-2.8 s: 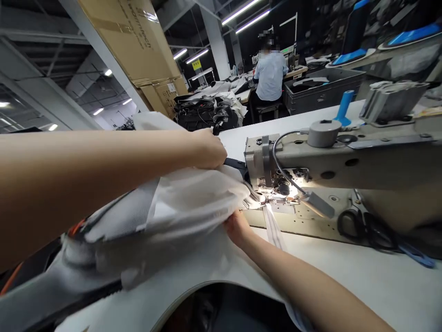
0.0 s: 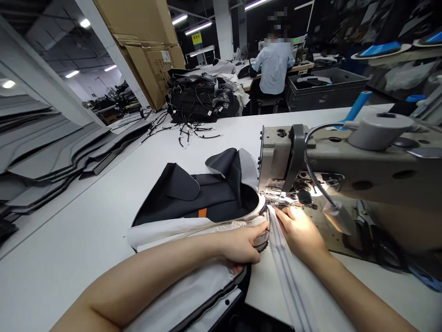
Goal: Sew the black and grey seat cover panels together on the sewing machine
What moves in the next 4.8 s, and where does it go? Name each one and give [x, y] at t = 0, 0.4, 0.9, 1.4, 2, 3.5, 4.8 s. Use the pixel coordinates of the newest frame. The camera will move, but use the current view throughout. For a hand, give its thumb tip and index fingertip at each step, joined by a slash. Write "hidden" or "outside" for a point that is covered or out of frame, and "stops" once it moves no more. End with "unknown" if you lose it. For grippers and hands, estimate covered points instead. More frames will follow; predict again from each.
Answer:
black and grey seat cover: [197, 235] [197, 232] [201, 227] [201, 228] [201, 231] [209, 235] [210, 237]
white striped fabric strip: [290, 272] [287, 269] [289, 266] [287, 264] [290, 272] [293, 273] [275, 282]
left hand: [253, 267]/[265, 221] [253, 267]/[266, 222] [259, 255]/[267, 213] [263, 248]/[267, 209] [258, 248]/[270, 221] [257, 241]/[272, 241] [262, 229]/[264, 227]
right hand: [278, 219]/[272, 209] [275, 222]/[264, 213] [276, 216]/[268, 208] [278, 214]/[274, 210] [280, 218]/[273, 210] [274, 223]/[265, 217] [287, 262]/[273, 249]

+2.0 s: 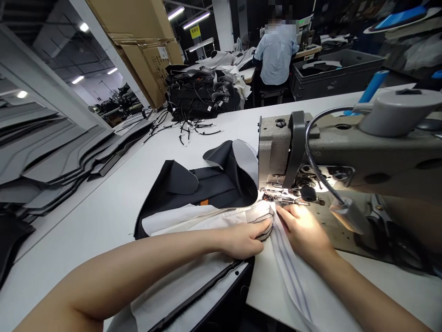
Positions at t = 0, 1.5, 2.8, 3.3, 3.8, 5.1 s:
black and grey seat cover: [200, 231] [208, 234] [210, 236] [208, 231] [211, 225] hidden
white striped fabric strip: [294, 272] [296, 275] [274, 284] [291, 276] [282, 270] [286, 283]
left hand: [258, 248]/[272, 218] [258, 241]/[274, 240] [263, 228]/[266, 225] [261, 227]/[265, 229] [267, 225]/[270, 226] unknown
right hand: [283, 216]/[276, 207] [276, 221]/[268, 215] [290, 263]/[275, 249] [295, 250]/[281, 259] [279, 218]/[269, 209] [285, 223]/[274, 216]

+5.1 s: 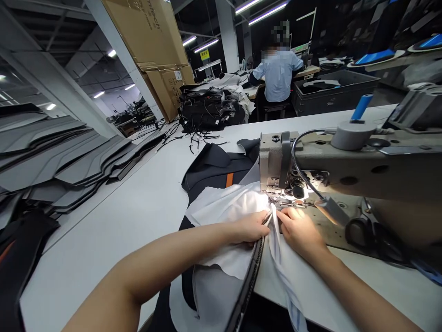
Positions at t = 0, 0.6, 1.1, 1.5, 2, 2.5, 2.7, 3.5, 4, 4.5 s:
black and grey seat cover: hidden [224, 223] [225, 219] [225, 216] [225, 215] [226, 213] [227, 211] [226, 220] [207, 241] [194, 253]
white striped fabric strip: [285, 272] [287, 265] [286, 263] [285, 261] [291, 260] [291, 261] [290, 257] [290, 265] [292, 304] [259, 299]
black-handled scissors: [369, 232] [369, 232] [369, 232] [369, 232] [369, 232] [369, 232] [369, 232] [369, 232] [345, 246] [328, 253]
right hand: [285, 221]/[275, 216] [281, 217]/[270, 209] [275, 211]/[274, 214] [273, 211]/[274, 212] [274, 212]/[271, 211] [275, 215]/[270, 208] [275, 215]/[271, 206] [340, 239]/[342, 231] [347, 250]/[346, 234] [336, 268]/[327, 240]

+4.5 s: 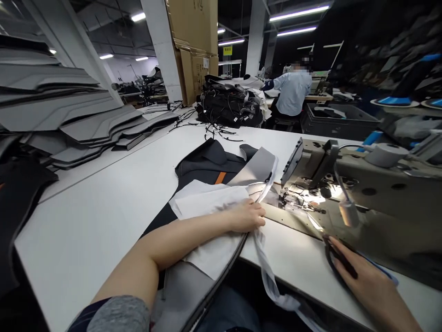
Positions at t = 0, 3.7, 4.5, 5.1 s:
black and grey seat cover: [211, 226] [191, 220] [195, 211] [193, 211]
left hand: [258, 225]/[257, 225] [224, 213]/[226, 195] [225, 231]/[228, 210] [222, 227]/[226, 210]

